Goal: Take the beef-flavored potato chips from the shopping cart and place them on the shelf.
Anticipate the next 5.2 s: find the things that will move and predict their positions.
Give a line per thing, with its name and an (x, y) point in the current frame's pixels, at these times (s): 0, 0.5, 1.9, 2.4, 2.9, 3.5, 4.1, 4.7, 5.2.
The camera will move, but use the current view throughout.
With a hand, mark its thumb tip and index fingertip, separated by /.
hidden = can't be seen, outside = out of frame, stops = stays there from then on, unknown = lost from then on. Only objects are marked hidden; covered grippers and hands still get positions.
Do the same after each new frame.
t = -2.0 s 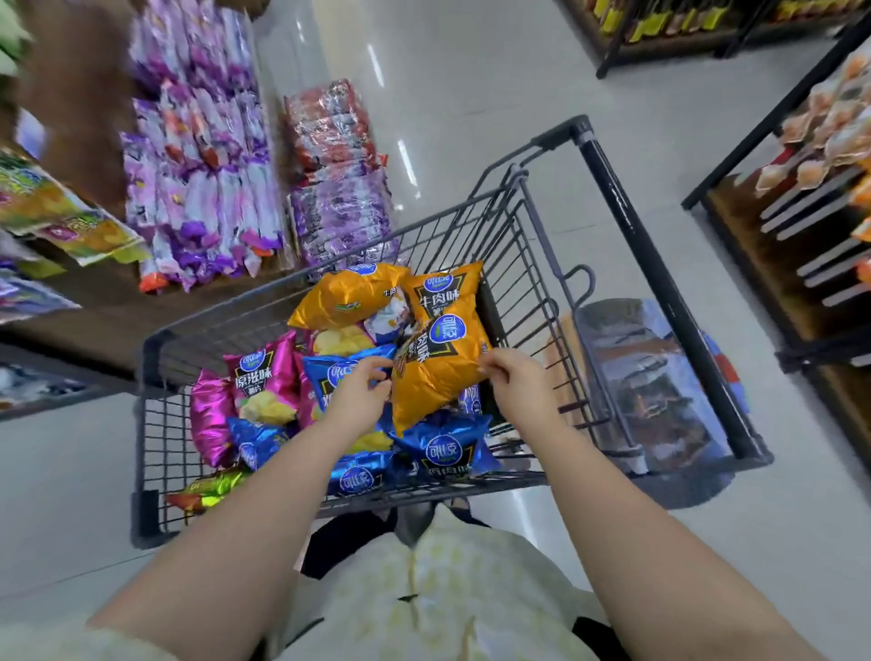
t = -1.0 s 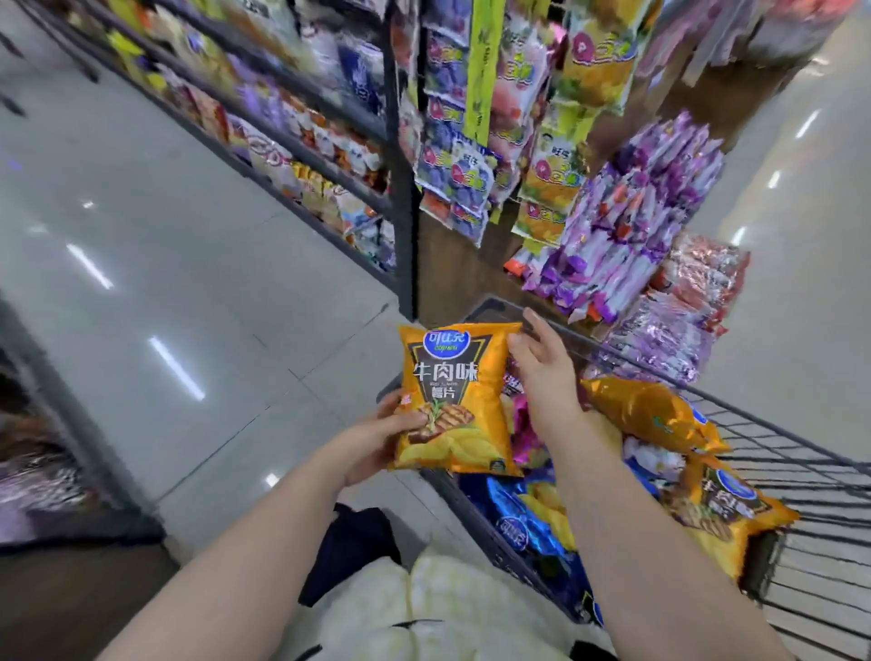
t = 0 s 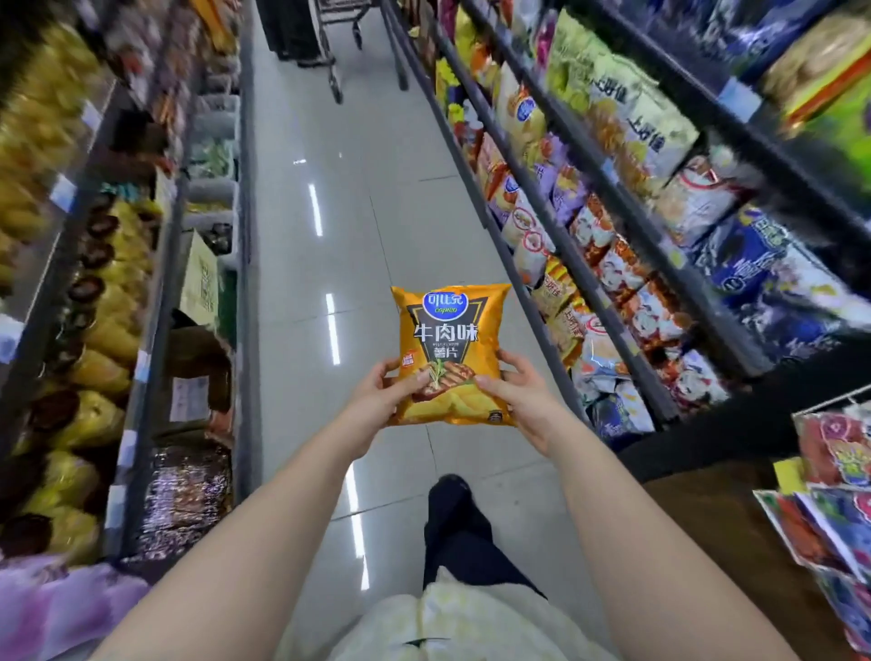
orange beef-flavored chip bag: (449, 354) (461, 118) outside outside outside outside outside hidden hidden
left hand: (434, 374)/(415, 362) (436, 135)/(424, 135) outside outside outside outside outside outside (468, 240)/(481, 261)
right hand: (470, 380)/(489, 355) (485, 136)/(492, 131) outside outside outside outside outside outside (412, 279)/(429, 302)

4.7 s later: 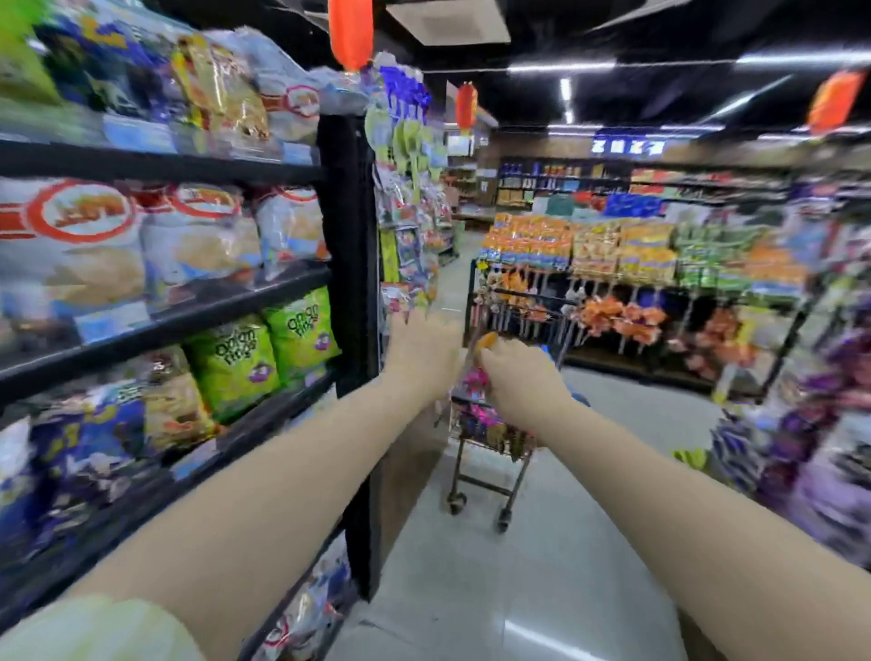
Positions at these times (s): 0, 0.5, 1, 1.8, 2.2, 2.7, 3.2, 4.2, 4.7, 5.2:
orange beef-flavored chip bag: hidden (487, 350) (487, 350) (487, 350) (487, 350) (487, 350) (489, 345) (500, 366) (514, 402) (545, 470)
left hand: (452, 350)/(450, 332) (576, 405)/(576, 395) (574, 397)/(579, 390) (578, 361)/(574, 360) (546, 349)/(542, 347) (514, 343)/(508, 343) (500, 333)/(491, 333) (497, 350)/(502, 348) (537, 376)/(531, 387) (575, 418)/(563, 449)
right hand: (492, 380)/(483, 362) (603, 417)/(599, 404) (599, 403)/(597, 395) (596, 362)/(592, 358) (562, 347)/(557, 345) (530, 335)/(525, 334) (508, 332)/(500, 332) (522, 338)/(498, 344) (539, 372)/(514, 382) (547, 428)/(544, 432)

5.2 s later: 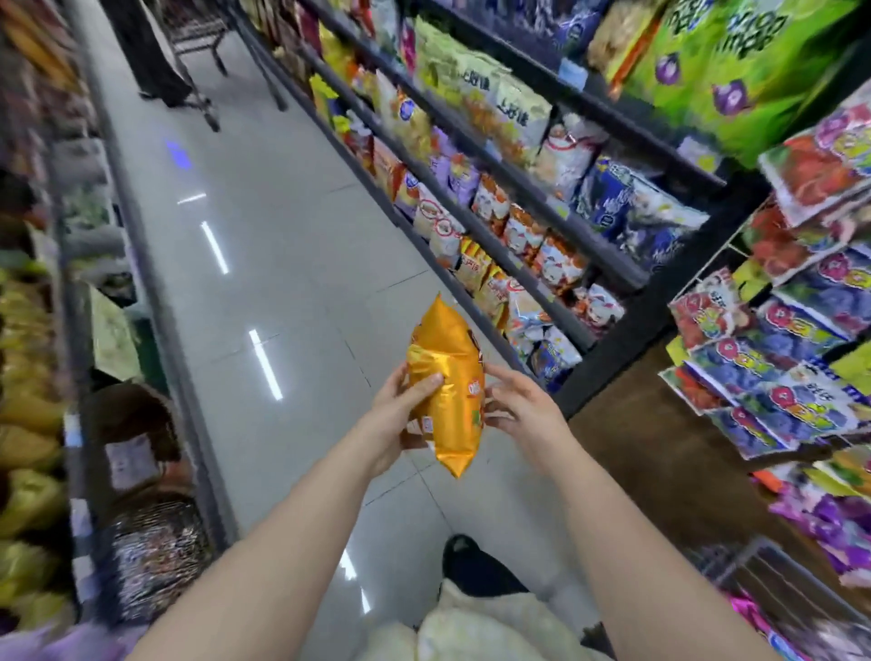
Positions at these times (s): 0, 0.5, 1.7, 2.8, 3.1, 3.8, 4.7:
orange beef-flavored chip bag: (448, 386) (388, 232) outside outside outside outside hidden
left hand: (445, 377)/(430, 360) (354, 194)/(354, 203) outside outside outside outside outside
right hand: (485, 390)/(479, 369) (393, 216)/(396, 222) outside outside outside outside outside

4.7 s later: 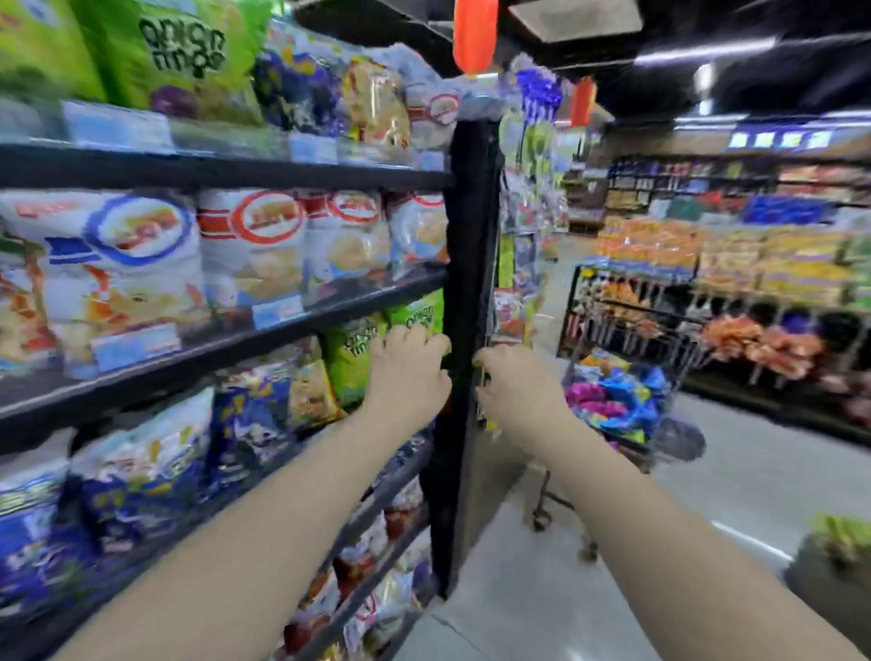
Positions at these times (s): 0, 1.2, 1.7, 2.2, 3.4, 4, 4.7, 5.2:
orange beef-flavored chip bag: hidden (611, 363) (611, 363) (611, 363) (609, 361) (610, 340) (660, 392) (715, 457)
left hand: (444, 371)/(441, 349) (711, 419)/(714, 414) (735, 388)/(732, 385) (669, 363)/(665, 361) (623, 361)/(613, 367) (619, 348)/(611, 344) (685, 400)/(678, 404) (758, 465)/(756, 471)
right hand: (479, 384)/(479, 363) (733, 436)/(732, 427) (767, 400)/(760, 391) (704, 362)/(696, 357) (625, 360)/(615, 359) (626, 337)/(614, 332) (678, 380)/(655, 375) (719, 436)/(695, 432)

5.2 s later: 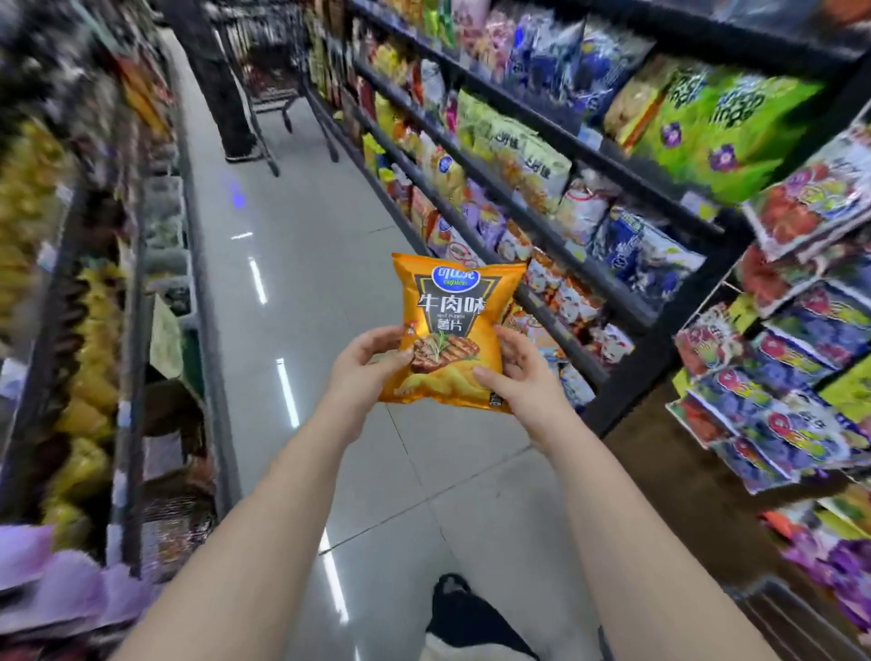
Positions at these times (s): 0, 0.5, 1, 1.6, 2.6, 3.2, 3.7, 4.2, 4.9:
orange beef-flavored chip bag: (449, 333) (403, 110) outside outside outside outside outside outside outside
left hand: (409, 353)/(404, 331) (380, 125)/(373, 109) (347, 23)/outside outside outside outside outside outside outside
right hand: (473, 372)/(490, 331) (424, 132)/(435, 103) (382, 17)/outside outside outside outside outside outside outside

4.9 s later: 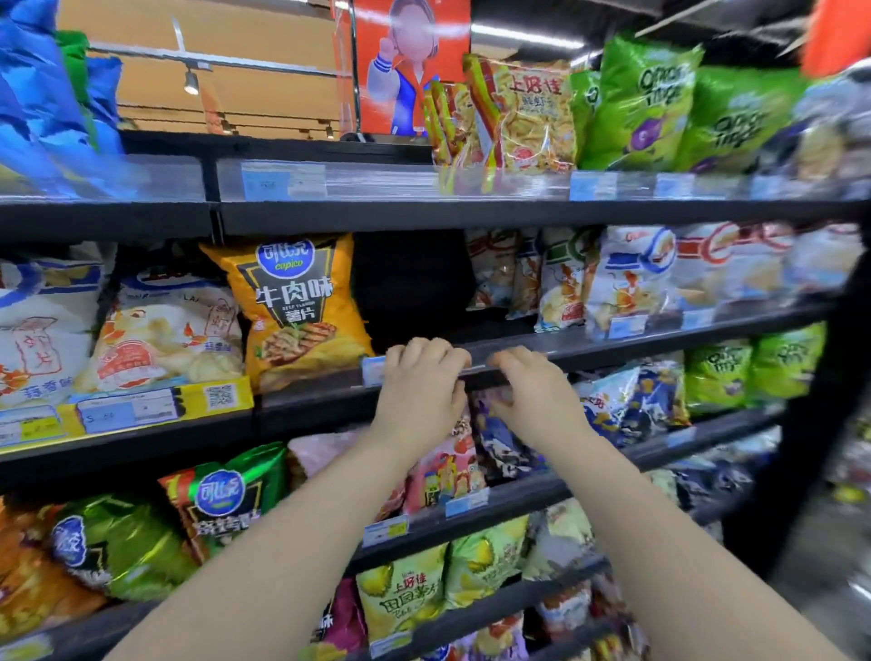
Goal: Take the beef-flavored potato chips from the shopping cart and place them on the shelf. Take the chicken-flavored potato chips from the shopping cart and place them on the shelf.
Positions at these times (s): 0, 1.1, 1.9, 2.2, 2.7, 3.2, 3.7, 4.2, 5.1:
left hand: (454, 386)/(462, 365) outside outside outside outside outside outside outside outside
right hand: (491, 394)/(491, 364) outside outside outside outside outside outside outside outside

